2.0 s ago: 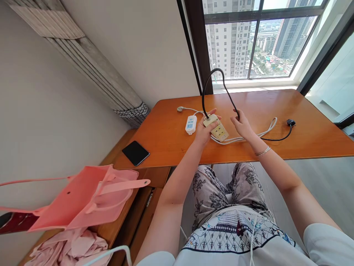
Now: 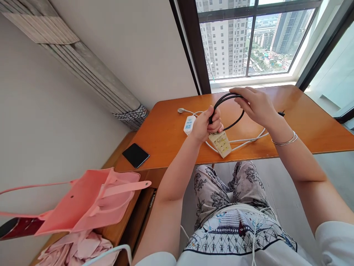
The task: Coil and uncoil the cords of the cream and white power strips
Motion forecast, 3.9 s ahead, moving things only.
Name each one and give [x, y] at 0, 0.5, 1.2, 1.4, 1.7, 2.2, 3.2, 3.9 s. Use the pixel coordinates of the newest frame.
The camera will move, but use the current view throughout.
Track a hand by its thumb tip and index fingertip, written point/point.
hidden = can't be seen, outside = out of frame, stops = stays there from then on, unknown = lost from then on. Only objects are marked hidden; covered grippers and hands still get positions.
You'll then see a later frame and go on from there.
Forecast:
cream power strip with black cord: [221, 143] [221, 142] [210, 124] [209, 124] [209, 129] [220, 139] [218, 143] [218, 144]
left hand: [212, 97]/[211, 117] [204, 98]/[207, 116] [171, 89]/[186, 108] [173, 90]/[187, 109] [189, 91]/[199, 111] [207, 97]/[216, 118] [206, 94]/[208, 112] [213, 109]/[217, 114]
right hand: [234, 98]/[229, 93] [238, 91]/[234, 103] [235, 117]/[234, 109] [229, 120]/[225, 116] [221, 136]/[220, 134] [213, 120]/[211, 114] [229, 96]/[227, 103] [226, 112]/[228, 116]

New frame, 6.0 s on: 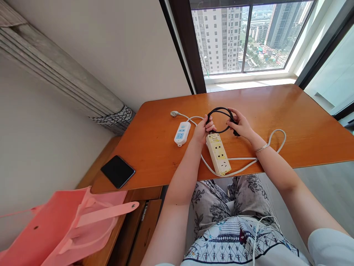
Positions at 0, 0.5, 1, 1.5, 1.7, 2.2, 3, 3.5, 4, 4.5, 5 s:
cream power strip with black cord: [218, 154] [218, 159] [218, 160] [218, 160] [217, 160] [218, 156] [215, 154] [211, 154] [212, 158] [212, 158] [220, 125]
left hand: [208, 110]/[209, 120] [212, 113]/[210, 124] [211, 114]/[209, 125] [211, 115]/[209, 125] [211, 114]/[210, 125] [210, 110]/[210, 124] [203, 109]/[206, 124] [198, 113]/[203, 124] [205, 129]/[208, 127] [208, 130]/[208, 127] [200, 112]/[205, 121]
right hand: [225, 122]/[226, 109] [231, 117]/[231, 114] [237, 111]/[235, 114] [231, 121]/[229, 122] [226, 118]/[228, 123] [231, 111]/[225, 123] [230, 130]/[225, 124] [222, 144]/[211, 139] [219, 155]/[206, 152] [218, 158]/[203, 152] [218, 128]/[218, 130]

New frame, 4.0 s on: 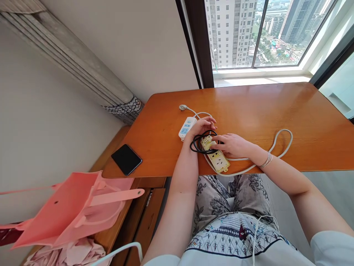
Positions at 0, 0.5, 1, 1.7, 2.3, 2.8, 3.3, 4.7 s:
cream power strip with black cord: [216, 154] [215, 155] [226, 121] [233, 118] [232, 117] [232, 118] [233, 116] [234, 120]
left hand: [210, 124]/[213, 123] [213, 126]/[213, 123] [207, 107]/[211, 117] [220, 118]/[220, 115] [218, 116]/[216, 112] [214, 112]/[214, 114] [215, 114]/[214, 116] [218, 115]/[220, 112]
right hand: [223, 152]/[210, 148] [221, 154]/[207, 148] [224, 124]/[224, 126] [234, 113]/[229, 121] [230, 116]/[230, 115] [230, 115]/[231, 117] [233, 112]/[232, 116] [232, 114]/[233, 115]

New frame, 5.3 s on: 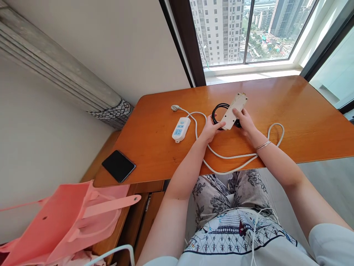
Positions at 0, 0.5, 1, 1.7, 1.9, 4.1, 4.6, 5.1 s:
cream power strip with black cord: [233, 111] [231, 110] [229, 112] [224, 118] [225, 118] hidden hidden [285, 96]
left hand: [227, 122]/[217, 115] [225, 120]/[216, 113] [207, 114]/[211, 115] [210, 111]/[213, 113] [209, 114]/[213, 110] [222, 125]/[222, 119] [222, 125]/[223, 120] [210, 116]/[211, 112]
right hand: [231, 108]/[234, 109] [230, 111]/[233, 110] [228, 113]/[229, 111] [224, 119]/[222, 113] [224, 119]/[222, 114] unknown

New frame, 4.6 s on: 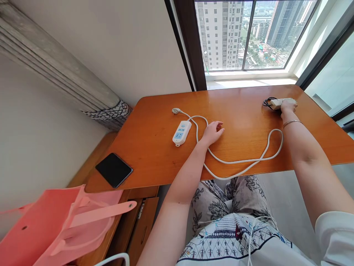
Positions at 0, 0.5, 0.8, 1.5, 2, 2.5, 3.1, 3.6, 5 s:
white power strip with blue sockets and white cord: [181, 132] [181, 132] [181, 132] [186, 128] [194, 140] [214, 155] hidden hidden [226, 170]
left hand: [222, 129]/[223, 125] [211, 121]/[212, 117] [199, 117]/[199, 114] [190, 131]/[184, 123] [199, 136]/[193, 122] [210, 129]/[212, 135] [236, 157]/[252, 140] [217, 153]/[229, 125] [217, 158]/[209, 125]

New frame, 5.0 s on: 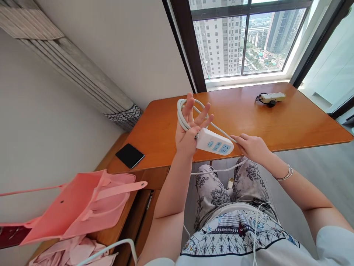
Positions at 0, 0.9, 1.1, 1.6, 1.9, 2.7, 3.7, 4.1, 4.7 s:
white power strip with blue sockets and white cord: [215, 143] [216, 169] [213, 173] [213, 171] [218, 167] [211, 172] [220, 165] [219, 166] [225, 158]
left hand: [203, 124]/[197, 102] [238, 164]/[239, 157] [234, 168]/[231, 169] [228, 154]/[237, 152] [226, 144]/[236, 142] [214, 151]/[212, 151] [214, 134]/[218, 145] [215, 138]/[223, 142] [214, 125]/[213, 138]
right hand: [237, 143]/[231, 136] [230, 155]/[227, 146] [227, 159]/[223, 142] [224, 141]/[224, 139] [223, 137]/[225, 135] [220, 136]/[220, 132] [233, 119]/[236, 131] [232, 121]/[239, 132] [232, 121]/[227, 128]

